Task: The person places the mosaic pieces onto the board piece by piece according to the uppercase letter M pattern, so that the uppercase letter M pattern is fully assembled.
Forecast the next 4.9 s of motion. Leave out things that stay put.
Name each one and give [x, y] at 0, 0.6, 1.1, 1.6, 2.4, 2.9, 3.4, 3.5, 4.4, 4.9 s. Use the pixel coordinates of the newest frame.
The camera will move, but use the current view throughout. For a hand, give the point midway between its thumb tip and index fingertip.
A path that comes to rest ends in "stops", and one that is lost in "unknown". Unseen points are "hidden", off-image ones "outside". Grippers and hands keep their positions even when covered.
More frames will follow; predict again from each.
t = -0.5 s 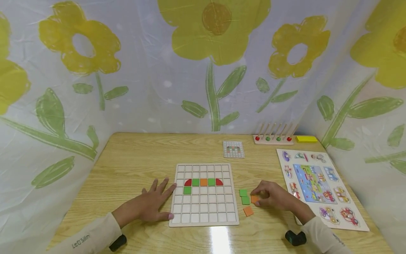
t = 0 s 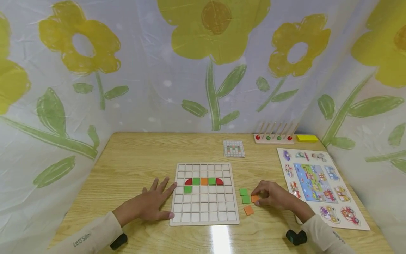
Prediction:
orange square tile: [256, 199] [255, 196] [250, 192] [237, 193] [219, 196] [213, 196] [205, 198] [203, 198] [193, 198] [190, 198]
right hand: [247, 198] [246, 196] [240, 192] [230, 192] [213, 196] [207, 195] [199, 197] [198, 197] [188, 197] [185, 197]

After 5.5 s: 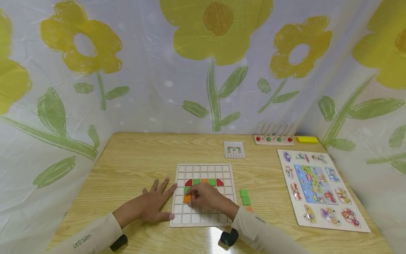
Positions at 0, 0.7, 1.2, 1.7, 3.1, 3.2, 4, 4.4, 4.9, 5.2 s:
right hand: [183, 199] [184, 198] [195, 188] [218, 184] [235, 191] [235, 191] [235, 192] [233, 189] stops

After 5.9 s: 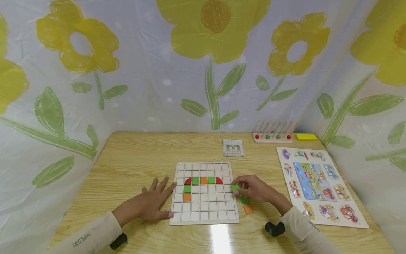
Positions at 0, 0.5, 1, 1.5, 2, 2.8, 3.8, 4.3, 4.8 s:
green square tile: [235, 188] [231, 188] [228, 189] [226, 190] [223, 192] [217, 192] [208, 188] [206, 187] [204, 188]
right hand: [227, 188] [224, 188] [222, 188] [220, 190] [218, 191] [211, 190] [203, 187] [201, 187] [198, 187]

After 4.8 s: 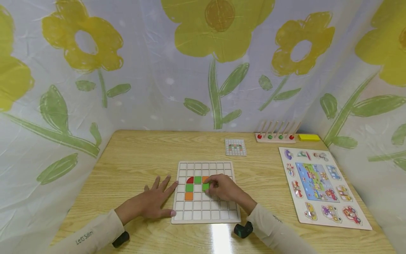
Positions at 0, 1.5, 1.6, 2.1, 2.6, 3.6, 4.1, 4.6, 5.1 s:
right hand: [200, 186] [202, 187] [202, 188] [208, 182] [226, 183] [237, 196] stops

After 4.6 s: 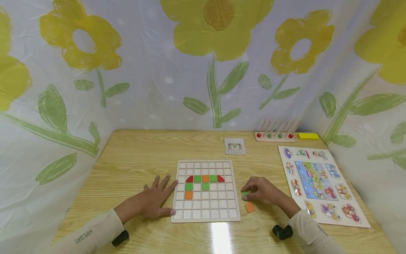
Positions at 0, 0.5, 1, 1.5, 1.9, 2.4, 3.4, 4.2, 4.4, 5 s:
green square tile: [246, 193] [245, 193] [244, 189] [240, 187] [237, 185] [234, 184] [226, 185] [223, 186] stops
right hand: [236, 194] [236, 194] [234, 191] [231, 189] [229, 186] [228, 184] [221, 185] [217, 186] stops

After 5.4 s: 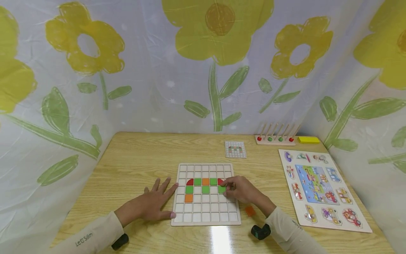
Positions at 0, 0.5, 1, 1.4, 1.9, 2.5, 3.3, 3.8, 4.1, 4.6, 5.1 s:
orange square tile: [250, 211] [250, 211] [250, 211] [250, 211] [250, 211] [250, 210] [250, 208] [250, 208] [249, 206] [248, 201] [243, 197]
right hand: [218, 189] [218, 189] [221, 189] [229, 193] [239, 200] [243, 208] [242, 206] [242, 207] [241, 205] [240, 199] [235, 197]

